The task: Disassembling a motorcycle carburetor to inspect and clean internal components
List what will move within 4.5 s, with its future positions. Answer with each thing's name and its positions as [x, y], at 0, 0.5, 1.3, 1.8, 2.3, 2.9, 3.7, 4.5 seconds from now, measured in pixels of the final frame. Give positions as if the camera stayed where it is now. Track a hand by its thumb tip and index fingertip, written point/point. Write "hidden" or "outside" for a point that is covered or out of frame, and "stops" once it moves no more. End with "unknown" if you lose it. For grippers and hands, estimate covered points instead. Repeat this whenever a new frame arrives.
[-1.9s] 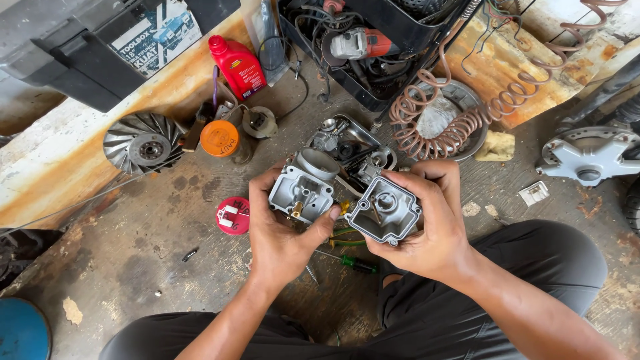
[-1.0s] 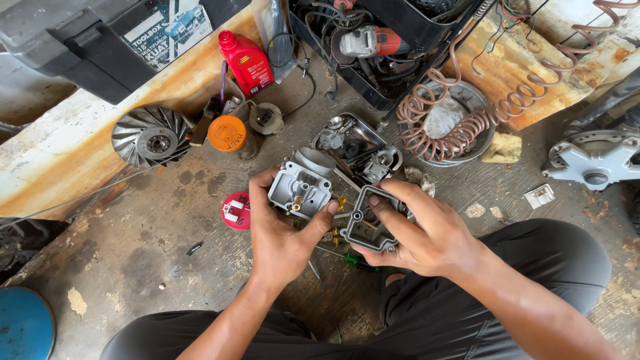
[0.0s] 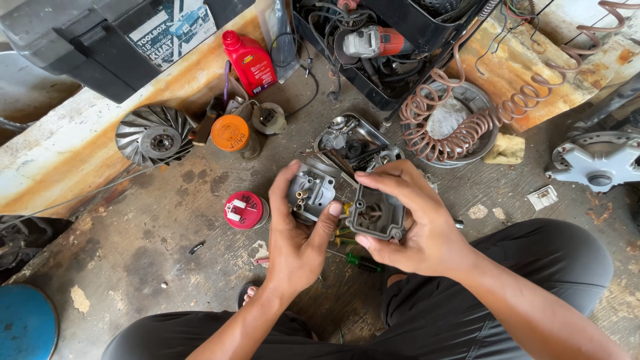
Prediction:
silver carburetor body: [312, 191] [322, 205] [304, 205] [308, 208] [305, 208] [305, 205] [313, 209] [312, 209]
gray metal float bowl: [378, 212] [384, 198] [333, 222] [337, 223] [336, 226] [339, 224] [350, 221] [342, 216]
left hand: [336, 209]/[297, 164] [347, 222]/[331, 183] [329, 225]/[325, 184] [329, 222]/[328, 191] [324, 222]/[325, 189] [323, 221]/[325, 188] [334, 227]/[331, 190] [345, 244]/[326, 197]
right hand: [366, 241]/[358, 178] [362, 221]/[394, 161] [362, 238]/[368, 218] [365, 236]/[386, 239] [359, 240]/[376, 227] [359, 240]/[385, 242] [352, 236]/[365, 229] [355, 236]/[354, 219]

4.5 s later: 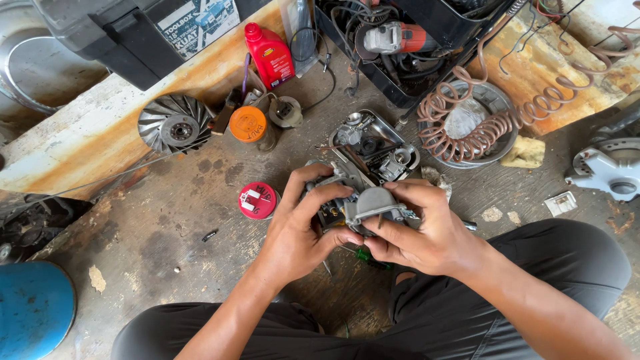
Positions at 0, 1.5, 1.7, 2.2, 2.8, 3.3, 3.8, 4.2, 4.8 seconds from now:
silver carburetor body: [332, 203] [281, 167] [245, 160] [187, 194] [161, 207] [156, 204] [189, 213] [258, 222] [280, 224]
gray metal float bowl: [377, 208] [404, 171] [347, 192] [333, 192] stops
white plastic carburetor float: [250, 199] hidden hidden hidden hidden hidden [281, 197] [322, 207] [331, 207]
left hand: [364, 239]/[347, 192] [314, 193]/[261, 144] [279, 180]/[214, 146] [229, 206]/[153, 182] [203, 215]/[128, 197] [197, 214]/[127, 195] [216, 226]/[175, 190] [285, 247]/[235, 189] [303, 244]/[267, 207]
right hand: [373, 232]/[373, 216] [387, 194]/[418, 133] [342, 212]/[353, 173] [332, 203]/[346, 179] [294, 192]/[300, 175] [267, 203]/[271, 183] [291, 218]/[271, 169] [325, 227]/[323, 179] [333, 237]/[331, 177]

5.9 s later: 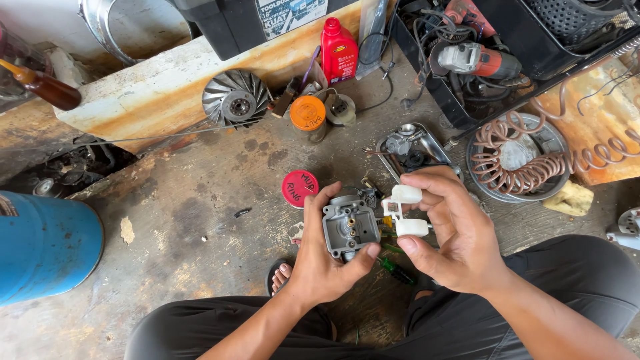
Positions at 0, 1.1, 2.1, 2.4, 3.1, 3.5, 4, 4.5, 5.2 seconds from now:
silver carburetor body: [349, 227] [351, 228] [352, 229] [354, 229] [356, 225] [350, 236] [344, 240] [248, 180] [276, 191]
white plastic carburetor float: [406, 211] [366, 231] [360, 233] [362, 232] [373, 219] [359, 214] [348, 211] [251, 159] [281, 172]
left hand: [374, 248]/[336, 186] [384, 258]/[327, 215] [382, 260]/[330, 218] [383, 260]/[331, 219] [372, 252]/[340, 185] [365, 240]/[341, 198] [353, 227]/[343, 204] [260, 168]/[237, 157] [289, 184]/[268, 167]
right hand: [401, 241]/[407, 179] [360, 263]/[376, 205] [352, 262]/[372, 209] [355, 258]/[373, 209] [372, 253]/[372, 195] [369, 232]/[353, 199] [361, 224]/[343, 198] [341, 174]/[338, 166] [300, 189]/[309, 178]

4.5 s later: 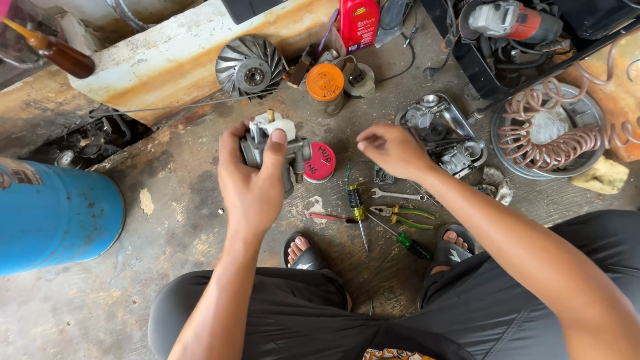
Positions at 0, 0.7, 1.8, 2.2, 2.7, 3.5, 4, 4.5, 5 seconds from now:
silver carburetor body: [272, 150] [300, 161] [372, 198] [379, 205] [375, 210] [373, 213] [376, 209] [379, 210] [381, 214]
white plastic carburetor float: [275, 127] [305, 142] [387, 188] [391, 196] [392, 203] [379, 198] [386, 198] [388, 198] [388, 203]
thin metal float pin: hidden hidden [425, 158] [405, 188] [397, 199] [394, 210] [392, 217] [393, 217] [398, 225]
left hand: [285, 137]/[260, 126] [314, 154]/[291, 136] [394, 210]/[370, 171] [401, 218]/[376, 169] [399, 226]/[378, 183] [393, 221]/[374, 191] [396, 221]/[371, 176] [403, 222]/[371, 173] [403, 226]/[376, 178]
right hand: [362, 148]/[359, 140] [318, 165]/[327, 154] [439, 176]/[444, 164] [421, 202]/[423, 191] [410, 209]/[409, 197] [394, 208]/[395, 202] [402, 228]/[404, 225] [399, 236]/[407, 231] [406, 237]/[400, 205]

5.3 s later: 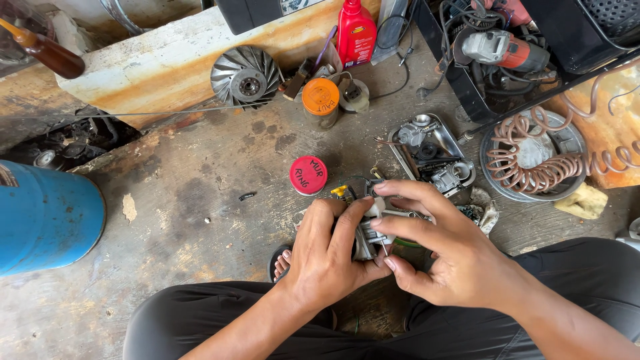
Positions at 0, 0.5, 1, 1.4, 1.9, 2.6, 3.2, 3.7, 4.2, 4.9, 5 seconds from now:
silver carburetor body: [367, 236] [366, 236] [368, 234] [368, 238] [355, 227] [356, 222] [365, 212] [359, 210] [360, 214] stops
white plastic carburetor float: [376, 226] [375, 226] [379, 225] [381, 228] [374, 221] [377, 215] [379, 204] [376, 198] [378, 202] stops
thin metal float pin: [385, 250] [383, 247] [382, 243] [382, 233] hidden hidden hidden hidden hidden hidden hidden
left hand: [396, 251]/[369, 199] [389, 250]/[368, 202] [381, 248]/[369, 196] [386, 250]/[371, 208] [365, 232]/[358, 208] [362, 224]/[355, 201] [359, 216]/[356, 190] [354, 211]/[353, 191] [356, 211]/[357, 188] stops
right hand: [393, 263]/[376, 226] [391, 263]/[373, 234] [391, 257]/[375, 219] [391, 251]/[383, 208] [385, 248]/[374, 200] [387, 241]/[378, 191] [393, 236]/[389, 180] [391, 224]/[392, 171] stops

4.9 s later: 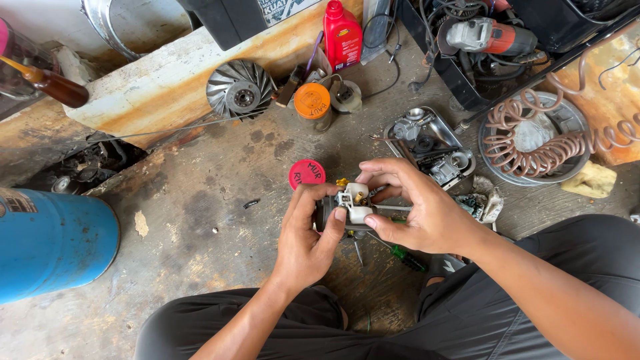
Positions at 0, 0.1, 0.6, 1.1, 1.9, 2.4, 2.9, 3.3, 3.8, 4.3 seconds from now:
silver carburetor body: [343, 214] [342, 214] [350, 210] [385, 174] [568, 106] [522, 121] [509, 123] [504, 145] [497, 155] [488, 171]
white plastic carburetor float: [357, 202] [359, 201] [360, 202] [409, 195] [543, 186] [509, 194] [486, 187] hidden hidden hidden
left hand: [340, 208]/[340, 189] [340, 209]/[340, 190] [348, 210]/[346, 185] [388, 232]/[408, 211] [469, 165]/[483, 66] [445, 162]/[450, 84] [437, 150]/[442, 147] [429, 169]/[434, 162] [432, 162]/[450, 159] [421, 165]/[427, 173]
right hand: [370, 221]/[364, 165] [373, 219]/[367, 165] [378, 214]/[368, 159] [432, 148]/[389, 146] [638, 144]/[634, 70] [580, 152]/[589, 91] [549, 153]/[569, 106] [540, 171]/[570, 133] [512, 183]/[623, 131] [504, 202]/[596, 189]

